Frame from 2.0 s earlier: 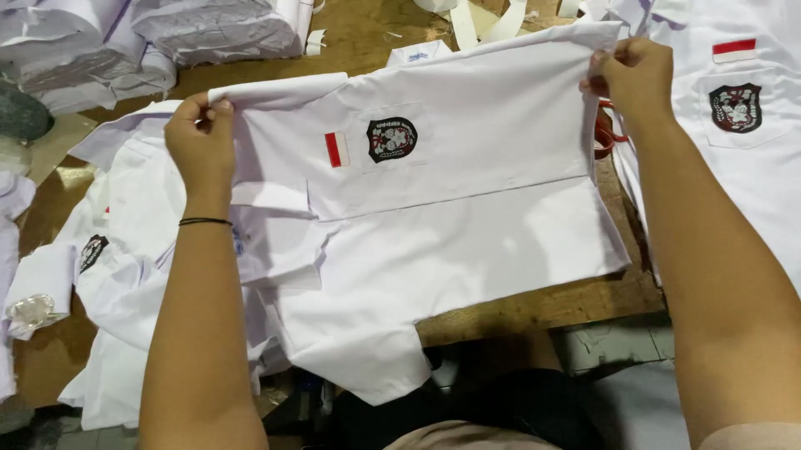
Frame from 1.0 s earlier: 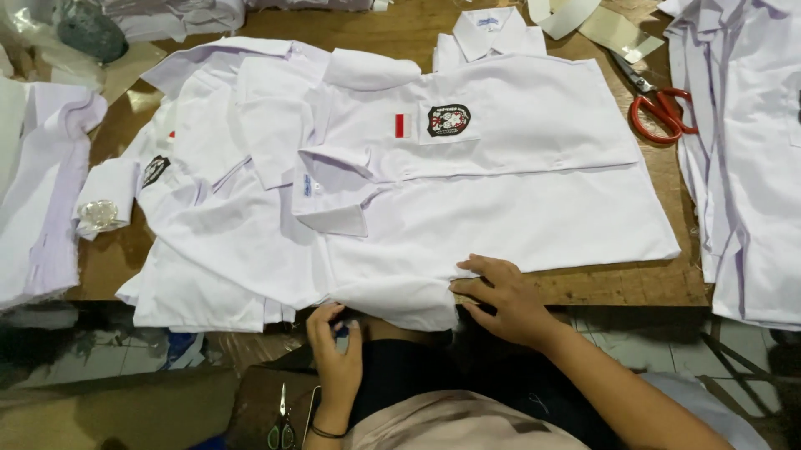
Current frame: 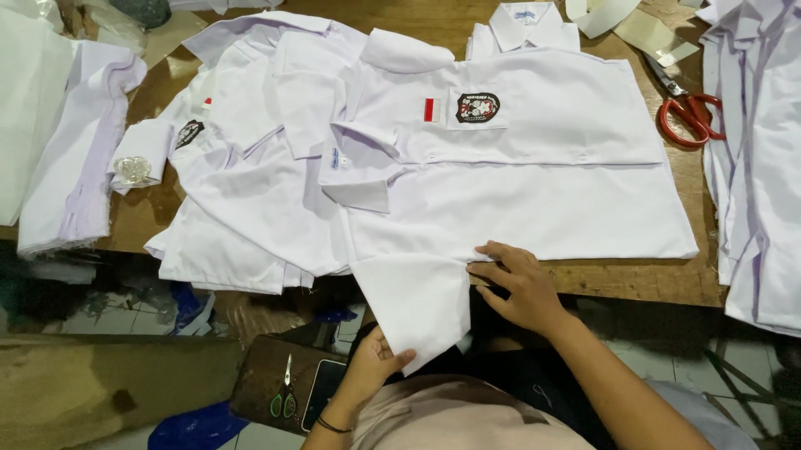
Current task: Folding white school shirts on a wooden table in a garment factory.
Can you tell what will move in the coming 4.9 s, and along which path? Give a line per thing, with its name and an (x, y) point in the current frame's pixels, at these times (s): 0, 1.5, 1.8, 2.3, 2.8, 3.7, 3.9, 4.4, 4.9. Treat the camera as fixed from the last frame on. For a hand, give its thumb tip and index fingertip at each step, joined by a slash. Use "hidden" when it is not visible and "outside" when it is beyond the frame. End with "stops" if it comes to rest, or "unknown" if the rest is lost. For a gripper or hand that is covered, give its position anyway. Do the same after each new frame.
white school shirt with crest pocket and flag patch: (494, 164) (486, 156) (478, 153) (471, 144) (469, 149) (474, 151) (474, 150) stops
left hand: (414, 352)/(405, 324) (380, 166)/(381, 167) (377, 163)/(378, 163) (377, 157)/(378, 159) (380, 156)/(381, 153) (389, 147)/(383, 147) (389, 149)/(382, 147) (387, 148)/(382, 145) (366, 138)/(353, 155)
right hand: (479, 284)/(469, 270) (399, 158)/(400, 146) (387, 148)/(392, 149) (387, 152)/(391, 150) (384, 154)/(387, 152) (385, 150)/(390, 145) stops

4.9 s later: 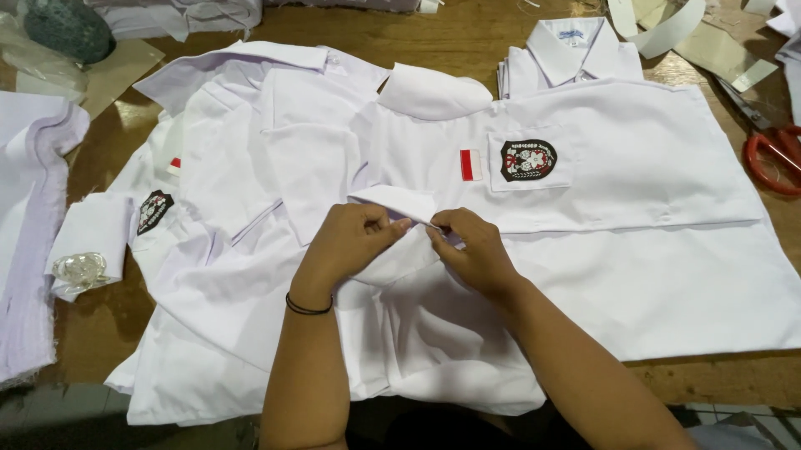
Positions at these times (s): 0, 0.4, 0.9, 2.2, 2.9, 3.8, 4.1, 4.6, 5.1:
left hand: (402, 227)/(384, 247) (424, 242)/(430, 221) (425, 232)/(416, 225) (428, 222)/(421, 219) (434, 220)/(426, 220) (435, 218)/(426, 217) (428, 218)/(421, 216) (410, 241)/(406, 237) (410, 238)/(409, 222)
right hand: (428, 232)/(433, 227) (432, 234)/(432, 234) (429, 227)/(431, 230) (435, 220)/(433, 226) (435, 220)/(437, 226) (443, 222)/(439, 230) (431, 230)/(434, 219) (424, 244)/(421, 235) (418, 245)/(430, 249)

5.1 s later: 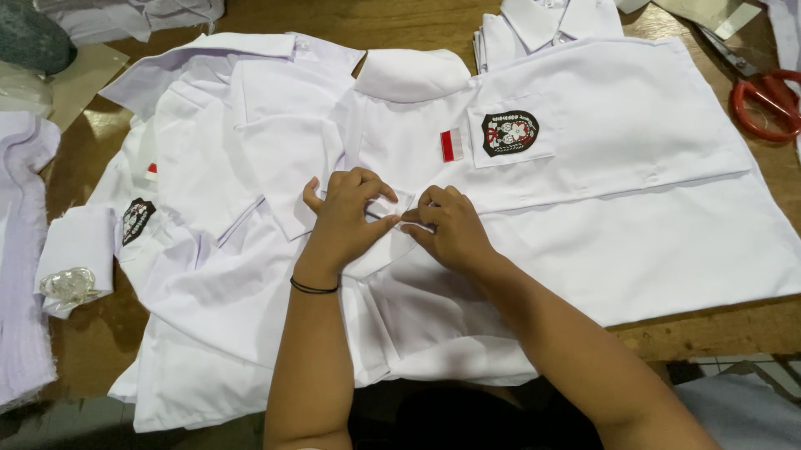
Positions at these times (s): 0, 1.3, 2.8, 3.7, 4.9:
left hand: (398, 220)/(395, 204) (401, 222)/(391, 234) (412, 205)/(408, 194) (415, 211)/(403, 199) (422, 216)/(412, 187)
right hand: (407, 226)/(419, 230) (411, 220)/(412, 223) (421, 207)/(432, 203) (428, 201)/(436, 201) (434, 201)/(435, 192)

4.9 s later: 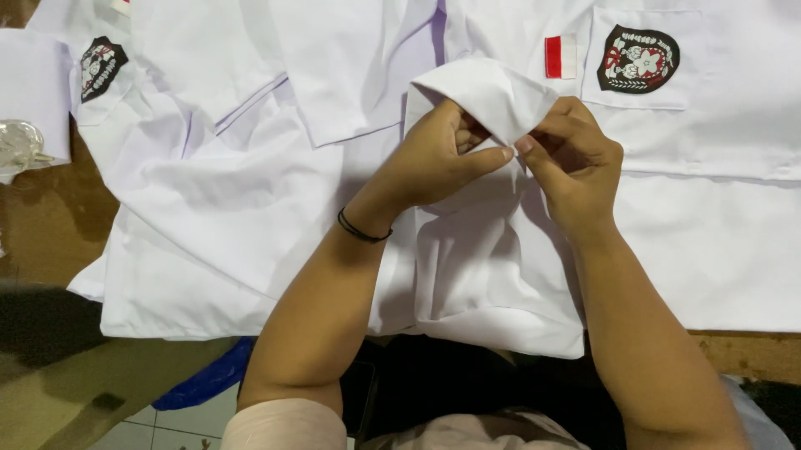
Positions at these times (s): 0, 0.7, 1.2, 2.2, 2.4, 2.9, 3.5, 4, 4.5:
white school shirt with crest pocket and flag patch: (657, 174) (659, 173) (661, 172) (672, 180) (667, 172) (666, 156) stops
left hand: (510, 159)/(497, 113) (513, 145)/(489, 115) (506, 147)/(482, 104) (551, 164)/(538, 146) (545, 162)/(545, 157) (546, 143)/(537, 145) (540, 147)/(545, 144) (552, 142)/(546, 145) (553, 158)/(549, 156)
right hand: (521, 139)/(525, 127) (520, 140)/(525, 128) (511, 137)/(518, 123) (573, 160)/(580, 153) (588, 154)/(589, 147) (550, 168)/(557, 164) (540, 174)/(548, 163) (539, 170)/(554, 161) (547, 165)/(557, 164)

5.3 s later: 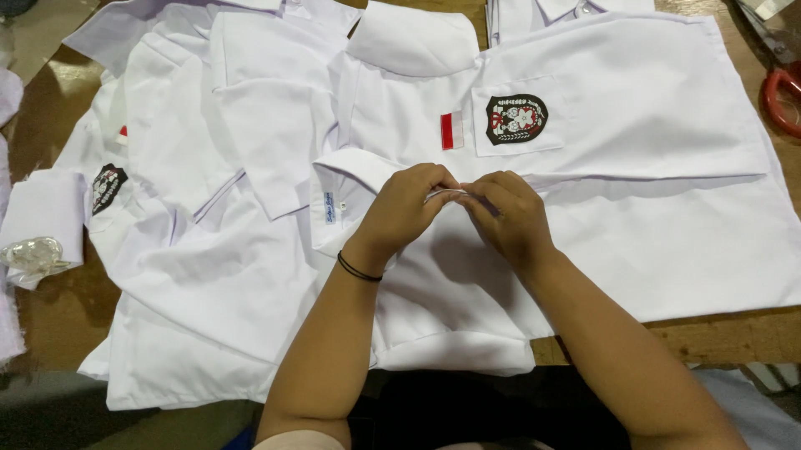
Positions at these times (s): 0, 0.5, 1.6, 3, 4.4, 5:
left hand: (459, 194)/(456, 192) (452, 199)/(454, 195) (456, 195)/(456, 182) (460, 192)/(460, 200) (447, 209)/(446, 204) (436, 204)/(438, 186)
right hand: (460, 193)/(466, 191) (464, 195)/(468, 197) (468, 190)/(465, 191) (471, 185)/(474, 195) (529, 197)/(528, 187) (648, 171)/(638, 176)

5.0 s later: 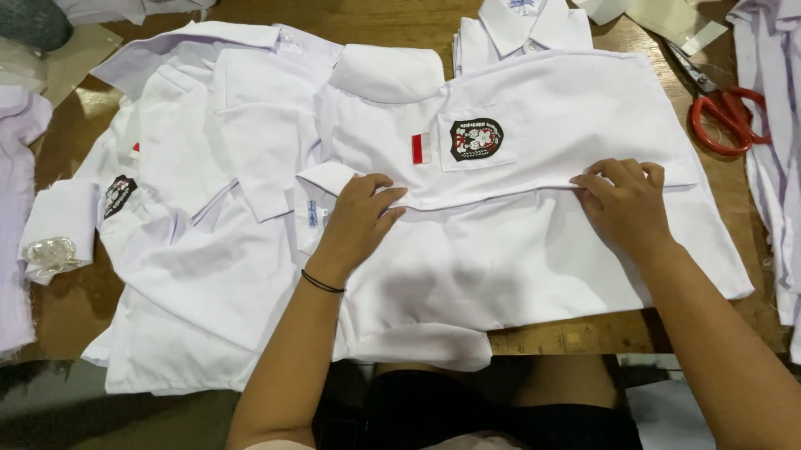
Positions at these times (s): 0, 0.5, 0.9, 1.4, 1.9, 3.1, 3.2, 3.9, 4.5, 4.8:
left hand: (401, 208)/(403, 193) (389, 213)/(394, 187) (478, 207)/(485, 194) (486, 189)/(484, 187) (487, 192)/(482, 193) (490, 192)/(485, 190) (491, 192)/(486, 192) (489, 191)/(489, 188) (493, 198)/(490, 189) (492, 202)/(491, 190)
right hand: (587, 181)/(578, 186) (602, 177)/(604, 189) (526, 190)/(526, 189) (490, 204)/(501, 206) (487, 207)/(492, 205) (488, 206)/(494, 200) (488, 207)/(494, 201) (488, 204)/(497, 199) (488, 200)/(498, 200) (490, 197)/(503, 187)

